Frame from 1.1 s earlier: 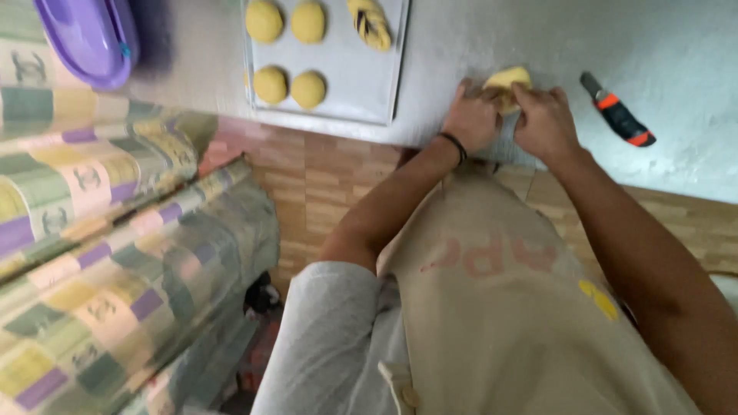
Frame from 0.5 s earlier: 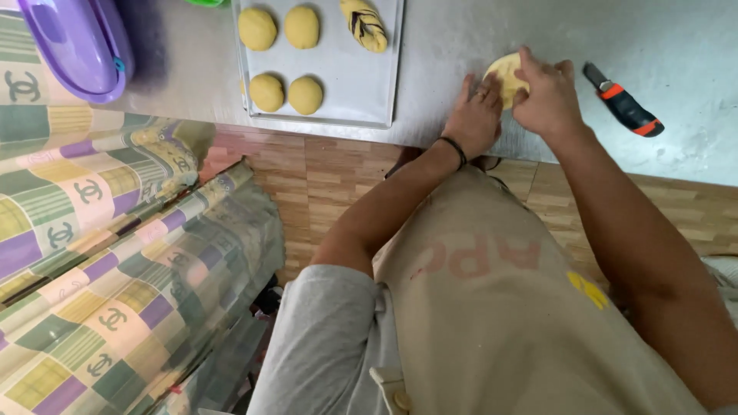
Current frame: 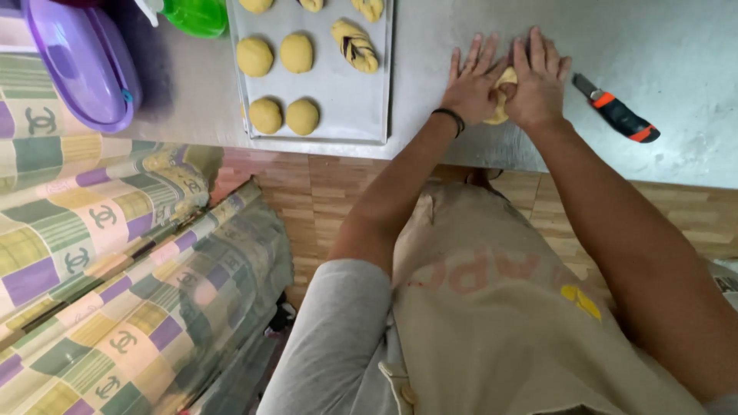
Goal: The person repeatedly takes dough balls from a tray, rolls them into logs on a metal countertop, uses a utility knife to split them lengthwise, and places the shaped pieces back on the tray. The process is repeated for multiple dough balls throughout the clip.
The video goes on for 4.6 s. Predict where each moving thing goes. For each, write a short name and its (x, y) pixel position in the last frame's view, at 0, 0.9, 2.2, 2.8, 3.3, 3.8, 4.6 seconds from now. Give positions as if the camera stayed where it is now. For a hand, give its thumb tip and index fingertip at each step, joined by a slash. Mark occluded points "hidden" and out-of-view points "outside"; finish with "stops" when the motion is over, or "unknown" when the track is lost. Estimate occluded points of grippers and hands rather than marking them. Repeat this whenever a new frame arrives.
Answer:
yellow dough piece with dark filling: (502, 95) (495, 123) (492, 122) (489, 146) (482, 147) (479, 143) (494, 112)
left hand: (499, 96)/(509, 62) (480, 125)/(502, 87) (474, 131)/(496, 102) (437, 159)/(432, 118) (401, 178)/(395, 140) (415, 142)/(411, 111) (477, 130)/(485, 117)
right hand: (506, 90)/(518, 45) (496, 117)/(515, 97) (489, 135)/(505, 113) (461, 160)/(478, 129) (450, 157)/(466, 128) (450, 157)/(461, 128) (607, 145)/(638, 116)

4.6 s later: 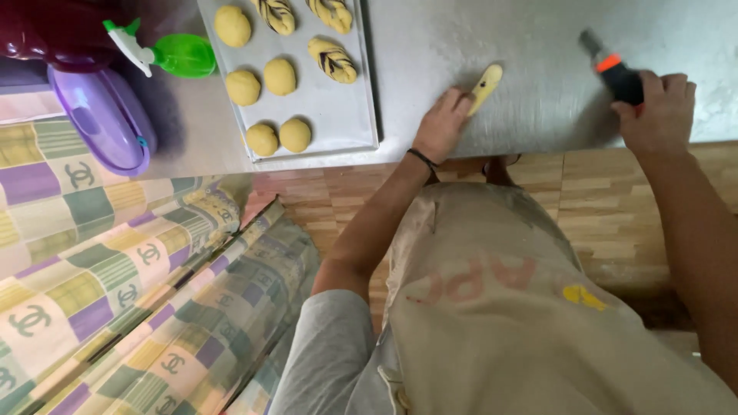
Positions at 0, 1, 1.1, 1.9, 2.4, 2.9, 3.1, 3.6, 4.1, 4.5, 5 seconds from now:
yellow dough piece with dark filling: (481, 92) (508, 96) (509, 97) (510, 98) (511, 108) (577, 87) (584, 74) (510, 83) (403, 110) (357, 118) (364, 121)
black and orange utility knife: (617, 76) (552, 133) (545, 134) (541, 141) (574, 101) hidden hidden hidden (559, 105) stops
left hand: (468, 114)/(472, 99) (504, 103)/(505, 81) (503, 103)/(505, 81) (508, 110)/(505, 80) (517, 113)/(502, 99) (592, 90)/(592, 72) (593, 75)/(578, 59) (522, 82)/(517, 67) (393, 102)/(392, 92) (336, 104)/(333, 97) (352, 99)/(339, 77)
right hand: (613, 105)/(642, 67) (555, 149)/(553, 118) (548, 148)/(545, 118) (556, 156)/(539, 129) (578, 125)/(584, 98) (572, 116)/(561, 106) (580, 91)/(572, 83) (512, 90)/(508, 78) (405, 109)/(407, 95) (373, 127)/(375, 114) (364, 124)/(369, 123)

